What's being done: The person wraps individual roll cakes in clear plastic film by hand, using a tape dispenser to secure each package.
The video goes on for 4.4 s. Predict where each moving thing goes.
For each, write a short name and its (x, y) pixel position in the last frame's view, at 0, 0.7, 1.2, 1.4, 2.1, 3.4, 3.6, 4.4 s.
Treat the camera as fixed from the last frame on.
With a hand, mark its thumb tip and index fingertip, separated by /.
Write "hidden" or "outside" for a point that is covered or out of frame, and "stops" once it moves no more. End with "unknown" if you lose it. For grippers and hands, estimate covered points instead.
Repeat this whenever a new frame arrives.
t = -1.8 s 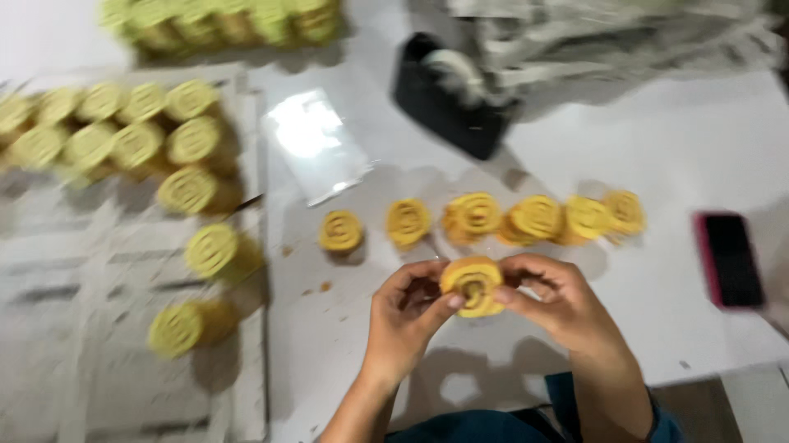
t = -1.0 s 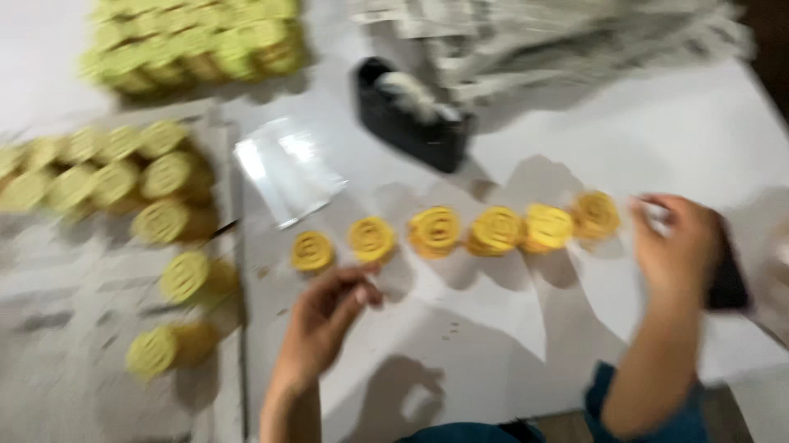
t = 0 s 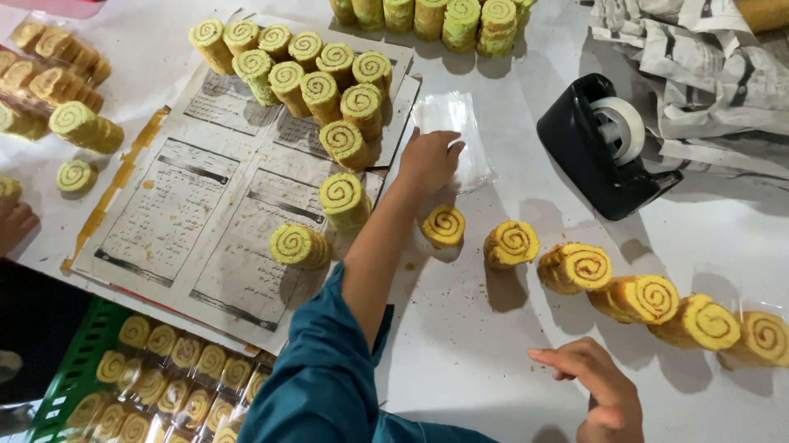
yellow roll cake slice: (443, 225) (443, 225) (443, 225) (443, 225) (444, 224) (389, 261) (391, 259) (393, 273)
clear plastic film sheet: (441, 133) (429, 267) (421, 265) (405, 269) (372, 290) (386, 289) (388, 286) (402, 268)
left hand: (461, 145)/(460, 136) (375, 243)/(427, 222) (386, 242)/(419, 217) (376, 242)/(416, 219) (345, 256)/(384, 239) (356, 251)/(400, 230) (352, 251)/(399, 228) (390, 269)/(397, 232)
right hand: (616, 409)/(535, 354) (474, 261)/(474, 272) (428, 267)/(437, 280) (414, 264)/(433, 262) (440, 247)/(446, 203) (358, 331)/(389, 289) (358, 322)/(381, 310) (422, 289)/(450, 254)

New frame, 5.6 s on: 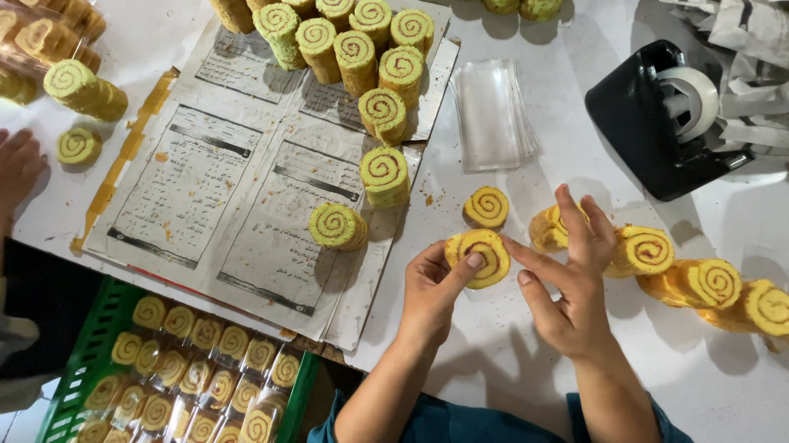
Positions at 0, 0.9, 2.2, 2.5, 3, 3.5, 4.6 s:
yellow roll cake slice: (480, 257) (482, 261) (523, 267) (513, 264) (514, 278) (519, 282) (538, 258)
clear plastic film sheet: (482, 258) (492, 260) (518, 264) (513, 273) (515, 277) (520, 286) (541, 263)
left hand: (484, 254)/(476, 242) (488, 265)/(477, 254) (516, 293)/(501, 245) (517, 272)/(506, 255) (525, 286)/(512, 268) (527, 293)/(515, 271) (542, 264)/(535, 247)
right hand: (526, 270)/(501, 243) (512, 269)/(515, 280) (529, 282)/(542, 253) (521, 283)/(543, 255) (527, 285)/(544, 249) (532, 288)/(530, 254) (721, 155)/(709, 157)

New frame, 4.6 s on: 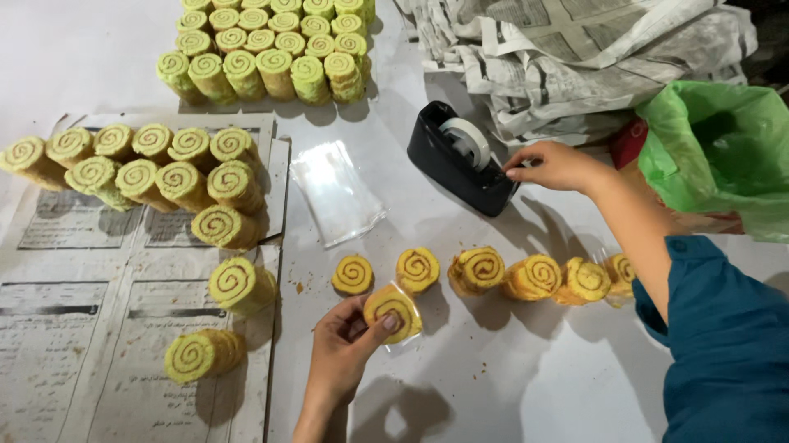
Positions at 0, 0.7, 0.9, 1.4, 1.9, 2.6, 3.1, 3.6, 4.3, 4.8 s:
yellow roll cake slice: (392, 314) (375, 313) (377, 313) (388, 316) (398, 326) (397, 330) (403, 331) (536, 338) (628, 271) (628, 271)
clear plastic film sheet: (396, 317) (378, 315) (382, 315) (392, 318) (403, 329) (402, 332) (409, 335) (536, 338) (626, 270) (626, 270)
left hand: (394, 319)/(388, 303) (374, 319)/(369, 305) (376, 319)/(372, 304) (389, 319)/(380, 312) (401, 331)/(395, 317) (404, 344)/(400, 324) (410, 348)/(400, 327) (488, 373)/(474, 328) (349, 272)/(345, 254) (343, 206)/(337, 182)
right hand: (508, 173)/(505, 175) (521, 179)/(525, 177) (524, 189)/(524, 190) (522, 190)/(528, 194) (501, 291)/(487, 261) (427, 337)/(392, 278) (428, 334)/(435, 262) (555, 340)/(557, 318) (664, 267)/(686, 254) (490, 342)/(495, 322)

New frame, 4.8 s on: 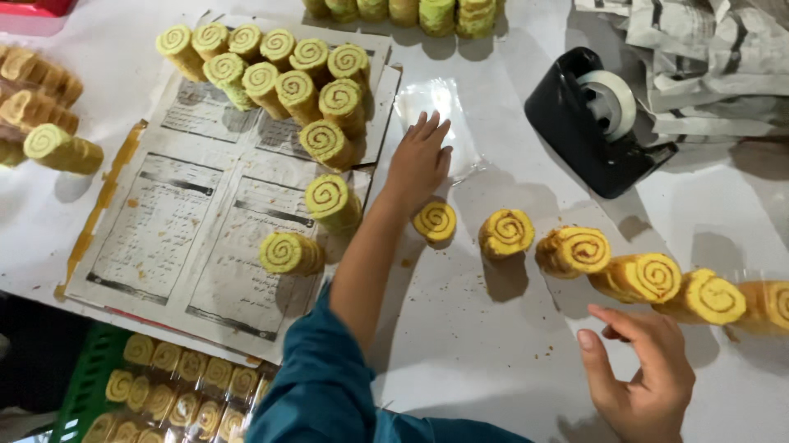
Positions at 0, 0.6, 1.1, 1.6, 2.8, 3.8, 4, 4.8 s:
yellow roll cake slice: (434, 220) (434, 220) (434, 220) (434, 228) (390, 253) (404, 267) (408, 263) (420, 275)
clear plastic film sheet: hidden (431, 127) (352, 270) (340, 284) (380, 282) (412, 263) (408, 267) (420, 272)
left hand: (448, 151)/(448, 124) (434, 112)/(443, 103) (328, 238)/(361, 210) (314, 260)/(346, 230) (354, 256)/(397, 238) (398, 275)/(392, 242) (400, 267)/(396, 245) (428, 277)/(415, 270)
right hand: (588, 330)/(600, 311) (592, 327)/(591, 313) (420, 266)/(420, 224) (423, 250)/(442, 204) (377, 298)/(391, 289) (416, 273)/(430, 254) (421, 269)/(435, 253) (426, 283)/(433, 288)

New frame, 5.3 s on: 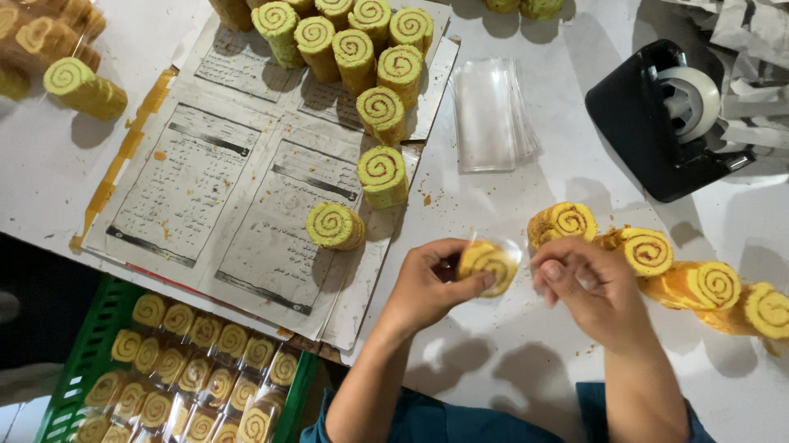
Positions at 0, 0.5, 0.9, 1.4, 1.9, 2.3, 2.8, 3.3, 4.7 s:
yellow roll cake slice: (488, 267) (530, 256) (528, 265) (528, 267) (533, 248) (532, 242) (524, 243) (531, 246) (579, 264)
clear plastic film sheet: (494, 263) (529, 263) (534, 264) (530, 274) (534, 254) (533, 247) (527, 246) (534, 248) (581, 270)
piece of clear tape: hidden hidden hidden hidden hidden (714, 149) (728, 165) (724, 168) hidden
left hand: (500, 283)/(491, 253) (525, 291)/(507, 230) (526, 272)/(516, 254) (529, 277)/(515, 260) (522, 253)/(517, 242) (523, 247)/(521, 236) (516, 250)/(514, 234) (523, 250)/(521, 236) (570, 283)/(564, 264)
right hand: (537, 275)/(526, 266) (544, 272)/(557, 242) (533, 288)/(543, 260) (539, 280)/(536, 263) (765, 171)/(772, 165) (724, 153)/(718, 161) (740, 170)/(739, 177) (726, 179)/(731, 186) (594, 281)/(633, 201)

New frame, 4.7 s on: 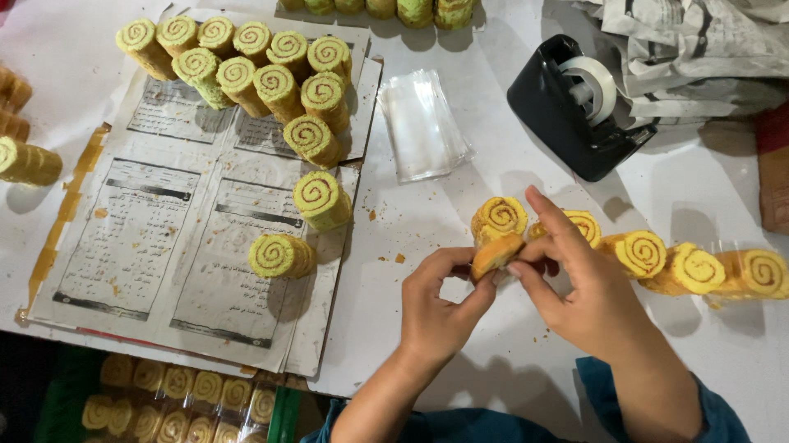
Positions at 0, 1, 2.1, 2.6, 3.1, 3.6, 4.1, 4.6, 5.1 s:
yellow roll cake slice: (496, 257) (780, 274) (743, 271) (750, 268) (750, 268) (750, 268) (750, 268) hidden hidden
yellow roll cake slice: (502, 218) (502, 218) (502, 218) (502, 218) (502, 218) (492, 218) (510, 199) (425, 242) (428, 239)
clear plastic film sheet: (498, 262) (782, 274) (741, 270) (748, 268) (748, 268) (748, 268) (748, 268) hidden hidden
clear plastic film sheet: hidden hidden hidden hidden (411, 125) (390, 223) (391, 256) (404, 278) (416, 267)
left hand: (494, 276)/(486, 259) (577, 304)/(581, 288) (500, 272)/(503, 259) (428, 139)/(424, 103) (423, 131)/(418, 109) (364, 174)/(409, 152) (369, 229)/(401, 206) (387, 240)/(431, 213) (374, 242)/(421, 214)
right hand: (515, 271)/(530, 191) outside outside/(782, 271) (679, 315)/(689, 289) (711, 307)/(676, 279) (502, 253)/(484, 202) (498, 224)/(492, 186) (412, 262)/(425, 209) (404, 301)/(421, 282)

